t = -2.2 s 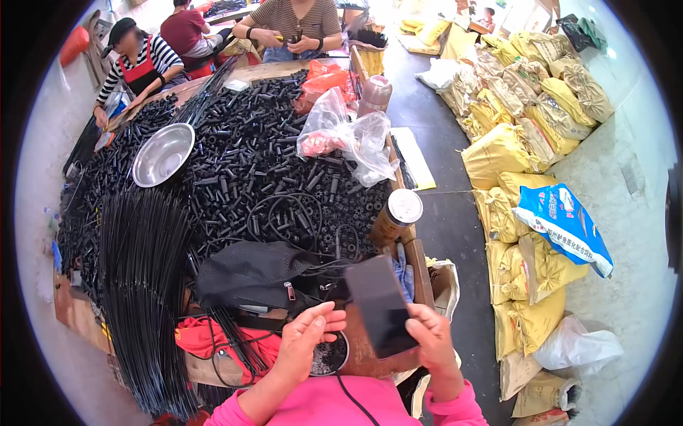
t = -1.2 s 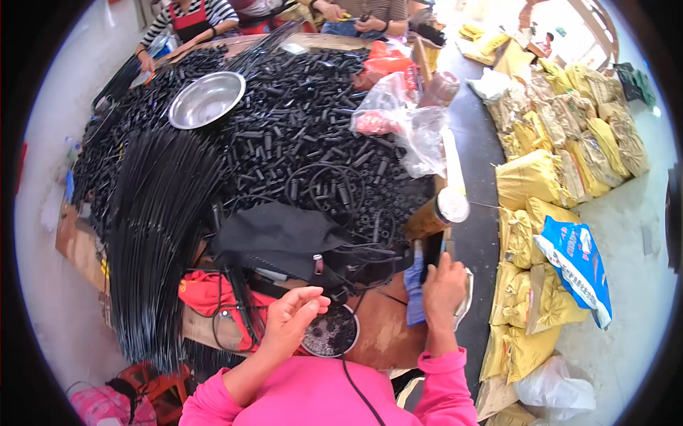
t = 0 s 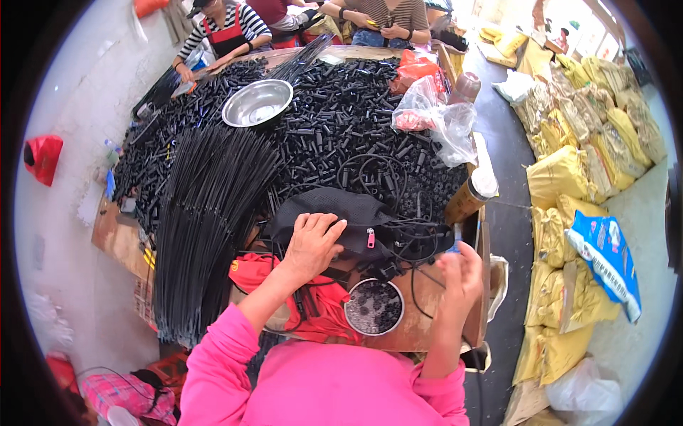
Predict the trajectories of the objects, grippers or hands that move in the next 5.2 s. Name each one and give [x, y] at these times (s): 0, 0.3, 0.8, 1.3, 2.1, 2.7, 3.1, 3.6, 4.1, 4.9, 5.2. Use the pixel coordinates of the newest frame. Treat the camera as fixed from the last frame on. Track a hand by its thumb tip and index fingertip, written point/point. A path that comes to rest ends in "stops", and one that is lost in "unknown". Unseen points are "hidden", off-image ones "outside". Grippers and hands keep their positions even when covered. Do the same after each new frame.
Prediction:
black zippered waist bag: [331, 222] [343, 221] [358, 158] [337, 145] [250, 171] [245, 252] [236, 255] [180, 283] [180, 326] [191, 349] [144, 324]
left hand: [338, 249]/[345, 222] [340, 224]/[342, 216] [290, 141]/[289, 142] [289, 113]/[285, 112] [223, 136]/[225, 139] [226, 231]/[225, 233] [205, 249]/[203, 247] [142, 290]/[141, 289] [147, 334]/[144, 331] [153, 361]/[153, 357] [113, 354]/[119, 356]
right hand: [452, 258]/[456, 246] [394, 231]/[400, 232] [432, 233]/[429, 223] [355, 239]/[363, 221] [202, 365]/[210, 361] [250, 365]/[254, 343] [221, 332]/[231, 301] [312, 300]/[335, 255] [335, 166]/[298, 179] [309, 277]/[310, 261] [372, 172]/[376, 169]

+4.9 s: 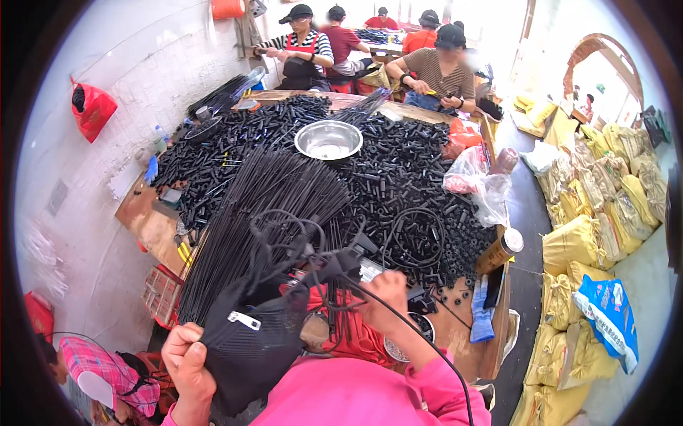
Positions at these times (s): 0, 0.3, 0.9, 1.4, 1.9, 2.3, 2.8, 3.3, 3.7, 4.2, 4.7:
black zippered waist bag: [251, 343] [211, 308] [209, 289] [234, 287] [278, 259] [306, 253] [329, 273] [310, 292] stops
black wrist camera with strap and cable: [368, 246] [368, 246] [368, 246] [368, 246] [370, 246] [502, 196] hidden outside [275, 137] [261, 216] [286, 220]
left hand: [201, 347]/[198, 343] [158, 328]/[160, 332] [153, 306]/[157, 311] [189, 300]/[189, 300] [238, 262]/[235, 261] [270, 256]/[266, 254] [302, 270]/[301, 271] [293, 245]/[281, 224] [259, 174]/[277, 165] [231, 207]/[275, 189] [256, 206]/[288, 197]
right hand: [363, 301]/[367, 287] [439, 221]/[442, 219] [420, 275]/[394, 294] [402, 243]/[388, 257] [370, 257]/[379, 250] [495, 212]/[498, 212] unknown

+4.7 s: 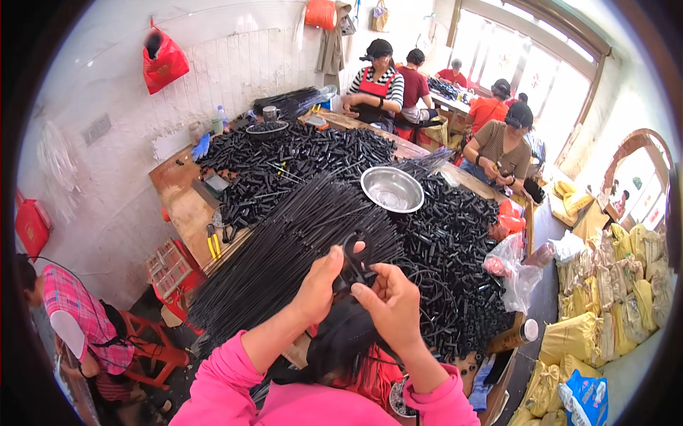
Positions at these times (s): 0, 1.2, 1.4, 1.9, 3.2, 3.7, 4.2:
black wrist camera with strap and cable: [354, 268] [392, 326] [394, 332] [406, 343] [432, 370] [434, 362] [426, 329]
left hand: [332, 246]/[359, 245] [390, 344]/[397, 294] [389, 344]/[394, 324] [402, 359]/[394, 326] [417, 397]/[429, 353] [413, 378]/[422, 338] [403, 330]/[412, 322]
right hand: [354, 288]/[370, 272] [412, 333]/[408, 309] [406, 360]/[405, 322] [418, 355]/[425, 342] [440, 375]/[440, 367] [444, 362]/[443, 357] [446, 322]/[438, 330]

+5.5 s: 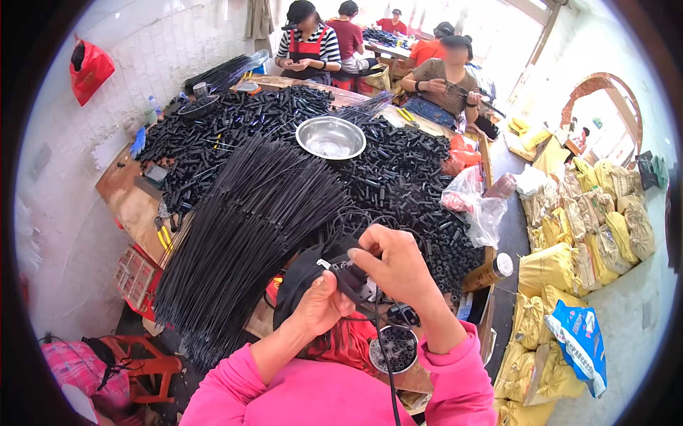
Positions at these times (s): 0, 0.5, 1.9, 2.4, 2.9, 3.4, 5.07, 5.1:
black wrist camera with strap and cable: [352, 277] [356, 278] [356, 283] [373, 309] [371, 317] [374, 300] [379, 297] [380, 297]
left hand: [325, 274]/[352, 282] [326, 263]/[362, 271] [323, 279]/[347, 259] [355, 310]/[363, 265] [363, 313]/[375, 286] [373, 312]/[364, 275] [346, 277]/[374, 280] [345, 277]/[373, 281]
right hand: [354, 257]/[365, 252] [366, 243]/[379, 254] [379, 294]/[381, 254] [389, 320]/[388, 304] [392, 334]/[391, 317] [397, 321]/[395, 310] [380, 319]/[389, 308] [383, 314]/[391, 305]

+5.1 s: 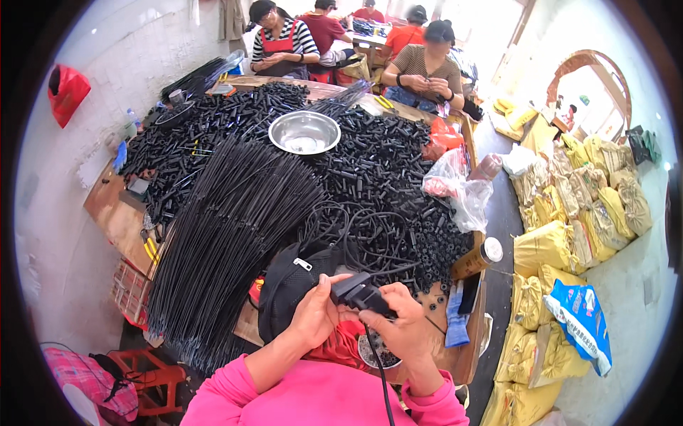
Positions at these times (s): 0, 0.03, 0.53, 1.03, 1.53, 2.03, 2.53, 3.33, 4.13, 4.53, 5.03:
black wrist camera with strap and cable: [359, 293] [360, 293] [348, 271] [379, 270] [362, 256] [345, 271] [357, 274] [328, 242] [334, 219] [362, 239] [351, 257]
left hand: [323, 274]/[353, 276] [322, 274]/[353, 276] [356, 299]/[359, 299] [382, 272]/[397, 250] [377, 244]/[402, 224] [310, 202]/[386, 185] [301, 217]/[361, 197] [294, 184]/[347, 164] [287, 146]/[318, 125] [399, 186]/[367, 154] [401, 191]/[388, 180]
right hand: [361, 317]/[370, 304] [363, 311]/[372, 301] [350, 288]/[365, 288] [369, 300]/[380, 279] [352, 298]/[358, 288] [380, 295]/[408, 264] [355, 291]/[379, 267] [335, 331]/[352, 323] [335, 330]/[359, 318] [376, 266]/[408, 238] [333, 277]/[337, 273]

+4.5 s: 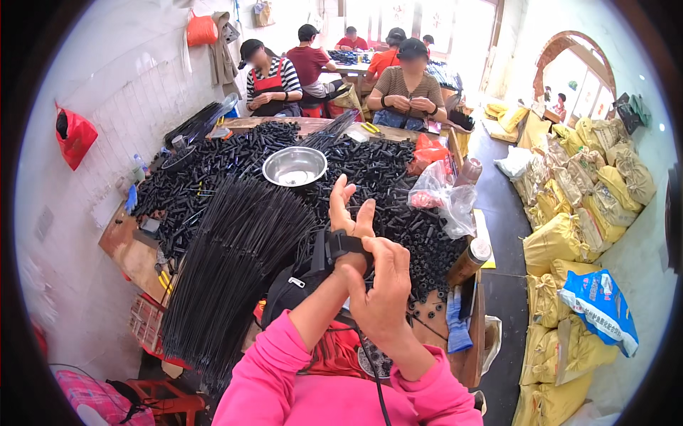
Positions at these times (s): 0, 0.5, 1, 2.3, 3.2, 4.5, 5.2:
black wrist camera with strap and cable: [333, 249] [325, 266] [316, 283] [318, 271] hidden [360, 303] [314, 323]
left hand: [367, 201]/[336, 177] [371, 205]/[363, 198] [331, 168]/[355, 170] [396, 246]/[390, 240] [374, 234]/[362, 227] [321, 189]/[369, 178] [348, 238]/[344, 235]
right hand: [342, 270]/[366, 242] [312, 284]/[315, 281] [352, 289]/[369, 262] [323, 297]/[334, 287] [293, 280]/[307, 286] [349, 340]/[341, 290] [305, 341]/[310, 310]

